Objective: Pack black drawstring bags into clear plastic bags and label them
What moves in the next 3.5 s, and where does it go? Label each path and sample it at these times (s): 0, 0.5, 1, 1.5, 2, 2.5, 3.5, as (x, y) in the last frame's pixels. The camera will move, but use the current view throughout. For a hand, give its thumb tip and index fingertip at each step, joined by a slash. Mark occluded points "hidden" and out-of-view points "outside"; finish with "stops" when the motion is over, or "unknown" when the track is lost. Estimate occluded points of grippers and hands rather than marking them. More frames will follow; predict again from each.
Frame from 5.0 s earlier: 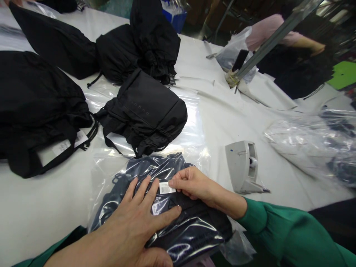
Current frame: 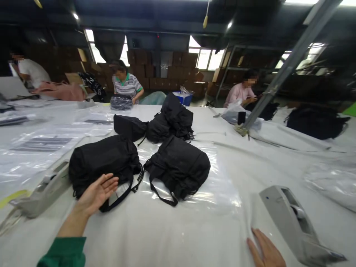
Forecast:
black drawstring bag: (179, 168) (180, 168) (186, 155) outside outside outside outside
black and white hang tags: hidden hidden hidden outside outside (296, 218) (207, 203)
left hand: (105, 177)/(111, 174) (156, 173)/(152, 179) (166, 147)/(163, 153) (211, 261)/(203, 209) outside outside (207, 254)/(202, 235)
right hand: (251, 242)/(252, 230) (197, 199)/(188, 191) (204, 166)/(199, 163) (259, 244)/(242, 236) outside outside/(337, 207) (227, 211)/(217, 191)

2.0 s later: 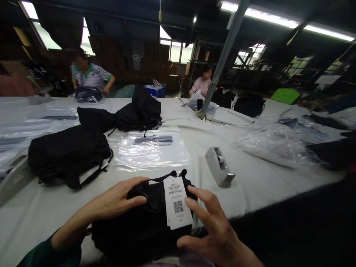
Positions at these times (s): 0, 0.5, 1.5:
black drawstring bag: (142, 222) (145, 216) (149, 206)
black and white hang tags: (177, 202) (195, 145) (160, 158)
left hand: (146, 198)/(152, 179) (138, 183)/(148, 175) (147, 174)/(147, 168)
right hand: (181, 231)/(184, 199) (198, 142)/(201, 131) (164, 153)/(163, 147)

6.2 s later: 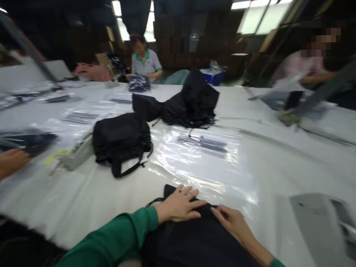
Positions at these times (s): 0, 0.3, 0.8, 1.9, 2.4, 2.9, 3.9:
black drawstring bag: (192, 236) (216, 232) (216, 232) (216, 232) (216, 232) (216, 232) (210, 256)
clear plastic bag: hidden (197, 163) (200, 162) (193, 162) (212, 165) (205, 170) (203, 174)
left hand: (206, 221)/(210, 206) (197, 178)/(197, 170) (197, 172)/(196, 172) unknown
right hand: (207, 204)/(209, 210) (222, 183)/(220, 184) (219, 170)/(217, 178) (213, 177)/(215, 177) (264, 194)/(264, 196) (261, 194)/(268, 204) (253, 233)/(252, 243)

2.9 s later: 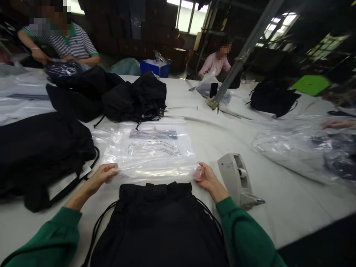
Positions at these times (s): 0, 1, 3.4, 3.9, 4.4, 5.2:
black drawstring bag: (159, 228) (161, 234) (157, 188) (157, 203) stops
clear plastic bag: (155, 157) (153, 162) (157, 185) (156, 225) (160, 231) (167, 239)
left hand: (117, 168)/(114, 169) (121, 195)/(117, 199) (117, 232)/(121, 240) unknown
right hand: (198, 162)/(202, 167) (194, 194)/(195, 200) (199, 217)/(195, 220) (229, 230)/(228, 241) outside outside/(193, 254)

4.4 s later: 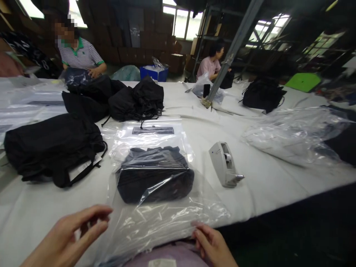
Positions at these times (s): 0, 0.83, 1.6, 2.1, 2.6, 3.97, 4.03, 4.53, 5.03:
clear plastic bag: (159, 197) (159, 196) (162, 189) (164, 188) (159, 195) (156, 199) (158, 198) (158, 197) (157, 201)
left hand: (117, 214)/(123, 199) (210, 191)/(206, 190) (210, 202)/(210, 200) (208, 202)/(212, 203) (186, 184)/(189, 166) outside outside outside outside
right hand: (194, 230)/(190, 231) (191, 224)/(185, 215) unknown

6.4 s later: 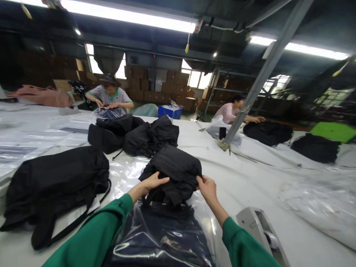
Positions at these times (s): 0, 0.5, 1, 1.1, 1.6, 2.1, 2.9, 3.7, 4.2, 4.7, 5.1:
clear plastic bag: (161, 245) (161, 245) (161, 245) (161, 245) outside outside outside outside (160, 239) (159, 248) (158, 248)
black drawstring bag: (172, 174) (222, 166) stops
right hand: (199, 175)/(198, 180) (254, 204)/(249, 195) outside/(226, 260) outside outside outside outside outside outside (218, 244)/(217, 251) outside/(232, 241)

